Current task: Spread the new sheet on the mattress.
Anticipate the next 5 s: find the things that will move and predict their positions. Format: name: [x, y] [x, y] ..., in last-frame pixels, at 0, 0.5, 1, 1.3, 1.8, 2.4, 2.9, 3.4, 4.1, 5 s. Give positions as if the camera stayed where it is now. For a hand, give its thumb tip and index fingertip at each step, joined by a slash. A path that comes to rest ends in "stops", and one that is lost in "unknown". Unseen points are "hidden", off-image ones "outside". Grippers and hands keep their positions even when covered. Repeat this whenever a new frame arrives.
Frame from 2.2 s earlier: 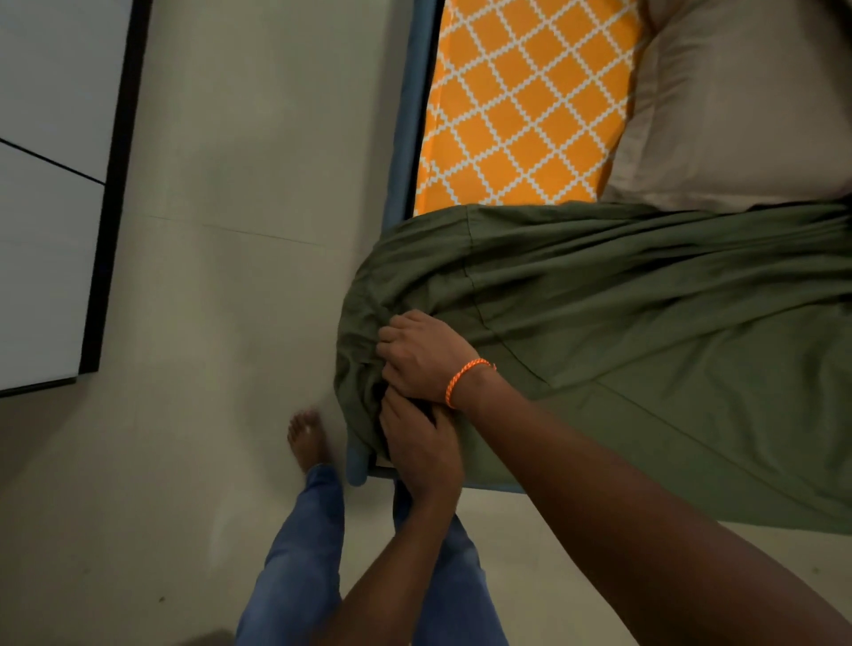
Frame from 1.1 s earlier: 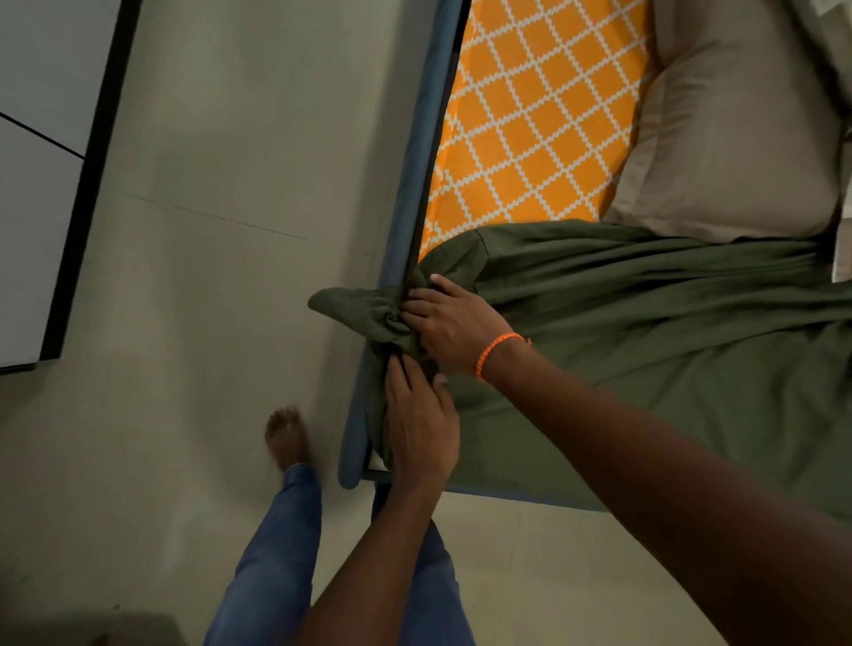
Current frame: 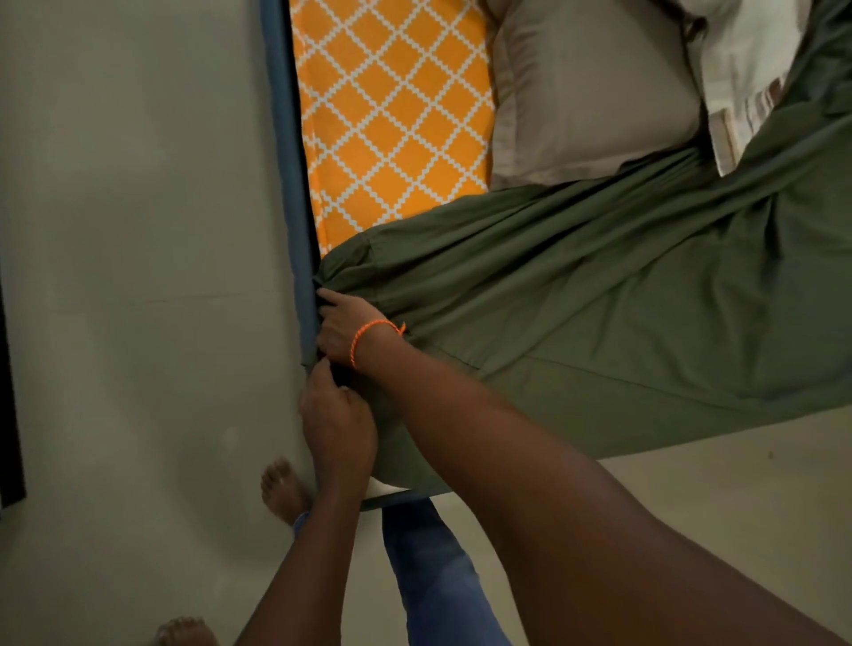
olive green bedsheet: [626, 300] [693, 298] [800, 310] [790, 297] [780, 268] outside stops
left hand: [341, 387]/[335, 361] [366, 343]/[365, 329] [629, 268]/[605, 239] [584, 214]/[567, 215] [561, 199]/[543, 202] [422, 44]/[418, 69] outside unknown
right hand: [335, 366]/[337, 369] [476, 349]/[464, 335] [643, 282]/[637, 289] [591, 232]/[575, 237] [551, 229]/[540, 225] [446, 58]/[431, 87] outside unknown

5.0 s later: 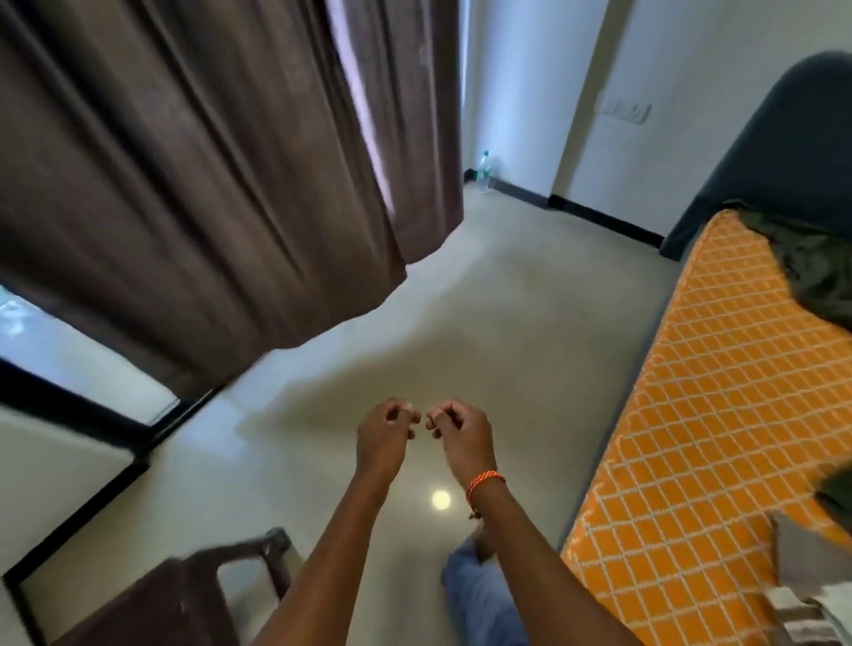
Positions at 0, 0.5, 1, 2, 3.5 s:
olive green bedsheet: [815, 273] [815, 273] [815, 273] [815, 273] outside
left hand: [407, 405]/[419, 416] [582, 242]/[589, 249] [668, 182]/[676, 183] [816, 195]/[818, 198] [767, 203]/[754, 207]
right hand: [435, 412]/[427, 418] [599, 241]/[594, 241] [701, 183]/[694, 182] [828, 207]/[821, 207] [712, 218]/[711, 227]

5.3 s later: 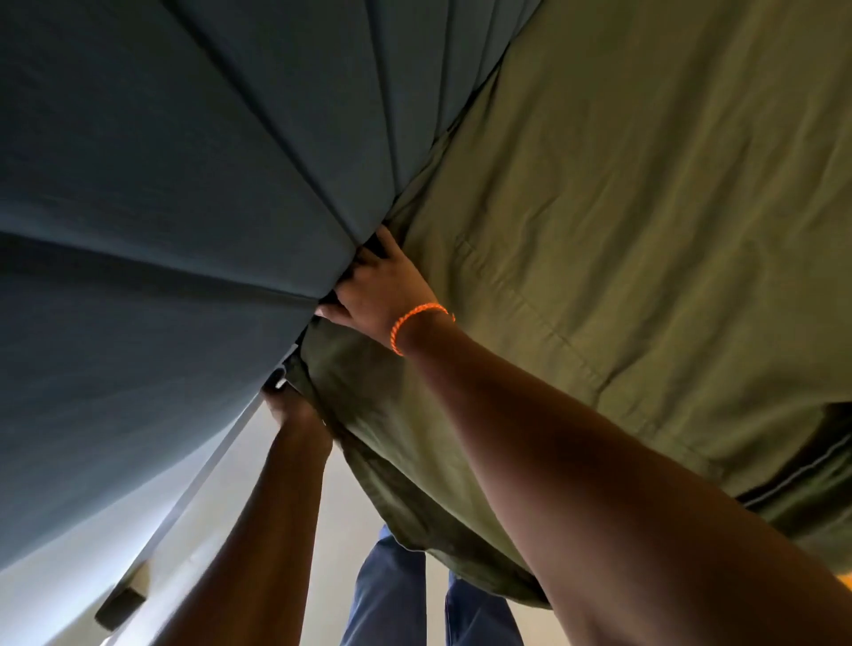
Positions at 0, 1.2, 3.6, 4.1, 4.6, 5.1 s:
olive green bedsheet: [652, 266] [653, 241] [521, 381] [530, 386] [539, 392] [724, 339]
left hand: [280, 370]/[297, 363] [260, 389]/[268, 391] [300, 389]/[304, 383] unknown
right hand: [328, 312]/[348, 289] [398, 226]/[395, 205] unknown

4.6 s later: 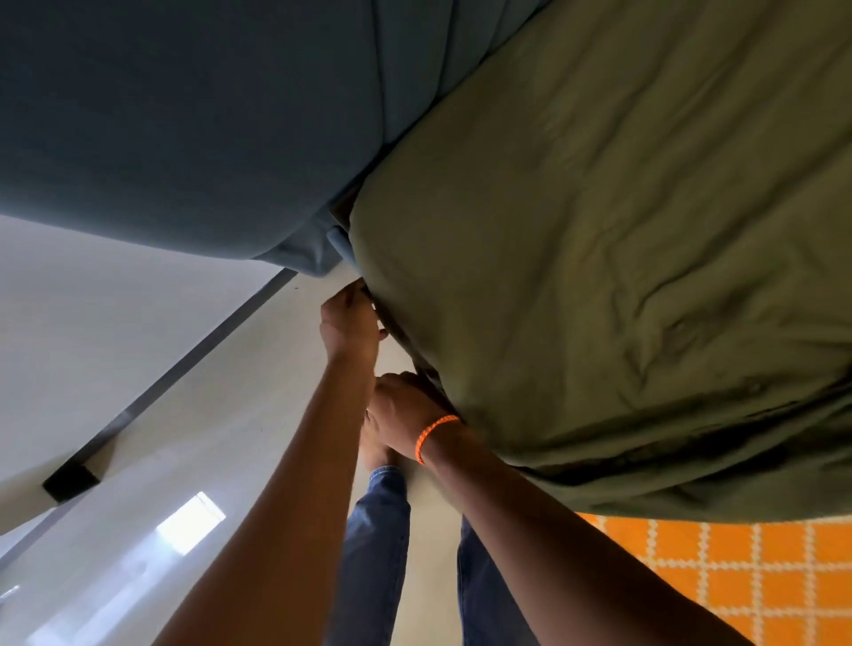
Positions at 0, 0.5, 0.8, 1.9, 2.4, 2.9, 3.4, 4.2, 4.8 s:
olive green bedsheet: [626, 266] outside outside outside outside outside outside outside outside
left hand: [359, 297]/[379, 286] [591, 440]/[623, 423] [801, 547]/[816, 453] outside outside outside outside outside outside
right hand: [373, 406]/[372, 402] [738, 411]/[762, 391] [851, 412]/outside outside outside outside outside outside outside

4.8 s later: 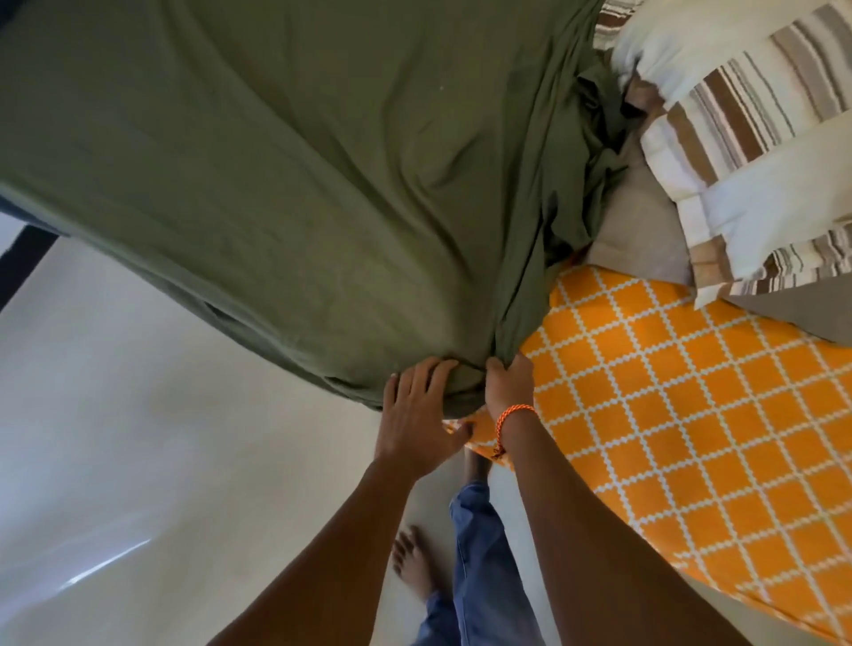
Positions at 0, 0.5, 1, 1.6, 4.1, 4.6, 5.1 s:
olive green bedsheet: [333, 160] [306, 201] [308, 213] [324, 161] hidden hidden [170, 176]
left hand: [472, 429]/[452, 373] [372, 438]/[382, 431] [392, 459]/[394, 458] [302, 369]/[317, 368] unknown
right hand: [488, 362]/[493, 356] [437, 389]/[403, 388] [414, 436]/[439, 429] [377, 403]/[386, 386] unknown

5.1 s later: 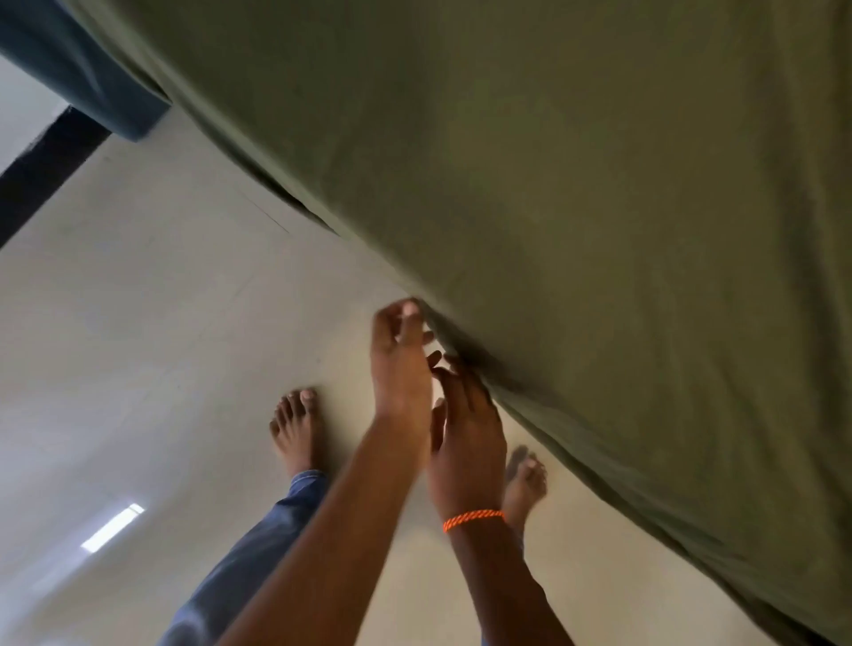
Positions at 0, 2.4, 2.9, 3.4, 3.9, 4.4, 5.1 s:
olive green bedsheet: [586, 200] hidden hidden outside outside outside outside

